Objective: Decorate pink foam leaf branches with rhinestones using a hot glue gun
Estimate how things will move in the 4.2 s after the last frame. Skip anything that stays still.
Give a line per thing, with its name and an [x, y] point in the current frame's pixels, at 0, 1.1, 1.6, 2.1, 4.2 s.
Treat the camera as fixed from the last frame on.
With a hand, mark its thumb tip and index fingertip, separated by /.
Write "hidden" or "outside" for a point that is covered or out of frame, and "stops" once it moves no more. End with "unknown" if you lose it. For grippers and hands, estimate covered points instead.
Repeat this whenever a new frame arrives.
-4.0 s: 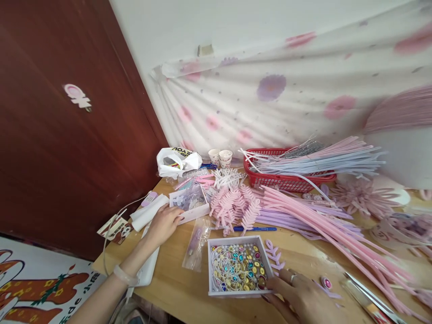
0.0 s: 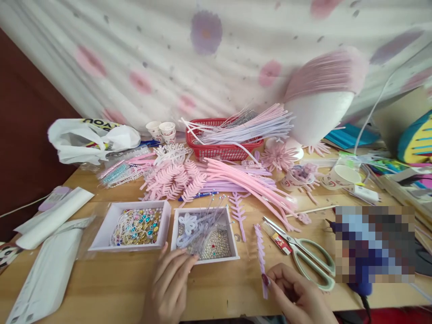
lilac leaf branch with pink gem: [261, 257] [251, 270] [245, 266] [247, 266] [240, 254]
blue hot glue gun: [359, 257] [365, 257] [401, 277] [326, 322] hidden
white box of pearl beads: [204, 235] [200, 226] stops
left hand: [178, 267]/[196, 258] [261, 294]/[249, 295] [255, 293]/[245, 298] [252, 289]/[242, 290] [245, 283]/[245, 287]
right hand: [264, 273]/[266, 293] [361, 272]/[373, 277] [381, 271]/[362, 266] [310, 320]/[294, 313] unknown

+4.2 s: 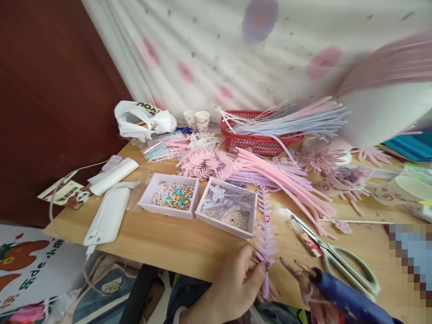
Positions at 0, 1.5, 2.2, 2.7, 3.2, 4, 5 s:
lilac leaf branch with pink gem: [266, 241] [284, 238] [284, 238] [284, 238] [284, 238] [284, 238] [292, 246]
blue hot glue gun: hidden hidden hidden [281, 289] [293, 308] outside outside
left hand: [272, 265]/[269, 271] [175, 188]/[180, 192] [176, 188]/[180, 194] [194, 187]/[194, 191] [289, 231]/[285, 229] [261, 211]/[248, 206] [313, 247]/[305, 260]

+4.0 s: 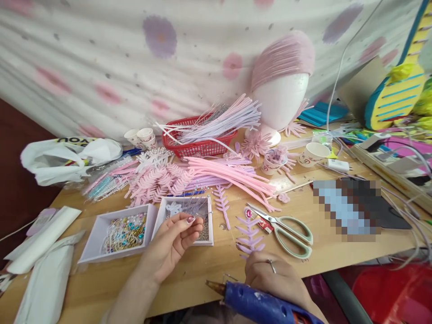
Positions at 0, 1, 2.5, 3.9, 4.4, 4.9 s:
lilac leaf branch with pink gem: [249, 236] [244, 236] [234, 243] [230, 235] [232, 235] [243, 233]
blue hot glue gun: [263, 306] [335, 282] [289, 259] [331, 222] stops
left hand: [200, 221]/[192, 218] [249, 235]/[248, 248] [229, 246]/[233, 260] [235, 222]/[238, 223] [235, 228]/[242, 220] [244, 228]/[249, 226]
right hand: [259, 307]/[250, 307] [327, 304]/[299, 296] [292, 275]/[279, 276] [342, 261]/[383, 295] [238, 252]/[232, 253] [246, 243]/[240, 245]

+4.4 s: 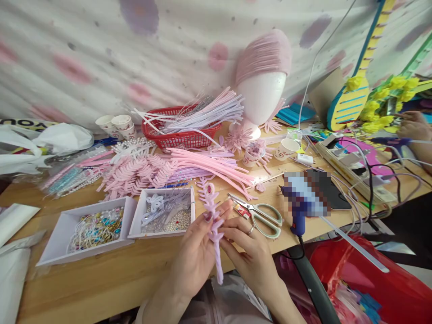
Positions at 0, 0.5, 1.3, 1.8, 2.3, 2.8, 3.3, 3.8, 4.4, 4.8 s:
lilac leaf branch with pink gem: [213, 221] [222, 217] [225, 217] [207, 210] [218, 213] [227, 219] [229, 222] [226, 218] [223, 207] [221, 209]
left hand: [215, 213]/[222, 206] [223, 212]/[229, 210] [226, 214]/[233, 214] [204, 199]/[213, 197] [220, 208]/[225, 202] [228, 217]/[233, 210] [230, 219]/[236, 223] [225, 216]/[231, 216] [216, 219]/[225, 211] [214, 219]/[225, 209]
right hand: [218, 236]/[213, 237] [226, 227]/[220, 229] [224, 222]/[221, 228] [221, 218]/[213, 216] [224, 216]/[214, 218] [219, 225]/[217, 225] [216, 230]/[215, 224] [218, 226]/[217, 226] [237, 206]/[236, 200] [233, 206]/[231, 202]

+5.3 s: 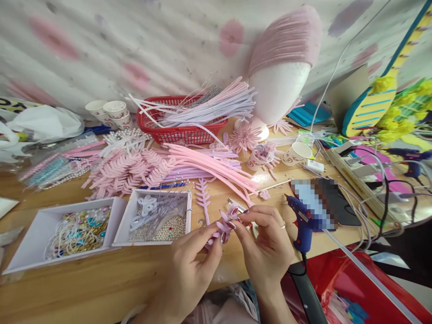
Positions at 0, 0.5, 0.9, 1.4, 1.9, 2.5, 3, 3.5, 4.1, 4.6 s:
lilac leaf branch with pink gem: [222, 227] [223, 230] [223, 236] [213, 232] [226, 238] [224, 236] [223, 237] [211, 237] [152, 230] [98, 225]
small turquoise rhinestone: hidden hidden [231, 223] [219, 215] [232, 228] [232, 228] [230, 229] [202, 224] [159, 217] [99, 207]
left hand: [215, 238]/[228, 229] [212, 241]/[231, 230] [226, 240]/[229, 238] [221, 233]/[217, 234] [218, 243]/[227, 239] [214, 240]/[222, 235] [217, 244]/[224, 240] [185, 241]/[204, 237] [148, 237]/[148, 230] [98, 230]/[102, 231]
right hand: [235, 218]/[240, 219] [234, 225]/[239, 213] [241, 225]/[242, 209] [252, 225]/[256, 231] [233, 234]/[231, 219] [235, 237]/[230, 221] [253, 235]/[236, 210] [281, 223]/[277, 230] [249, 214]/[250, 235] [240, 201]/[246, 226]

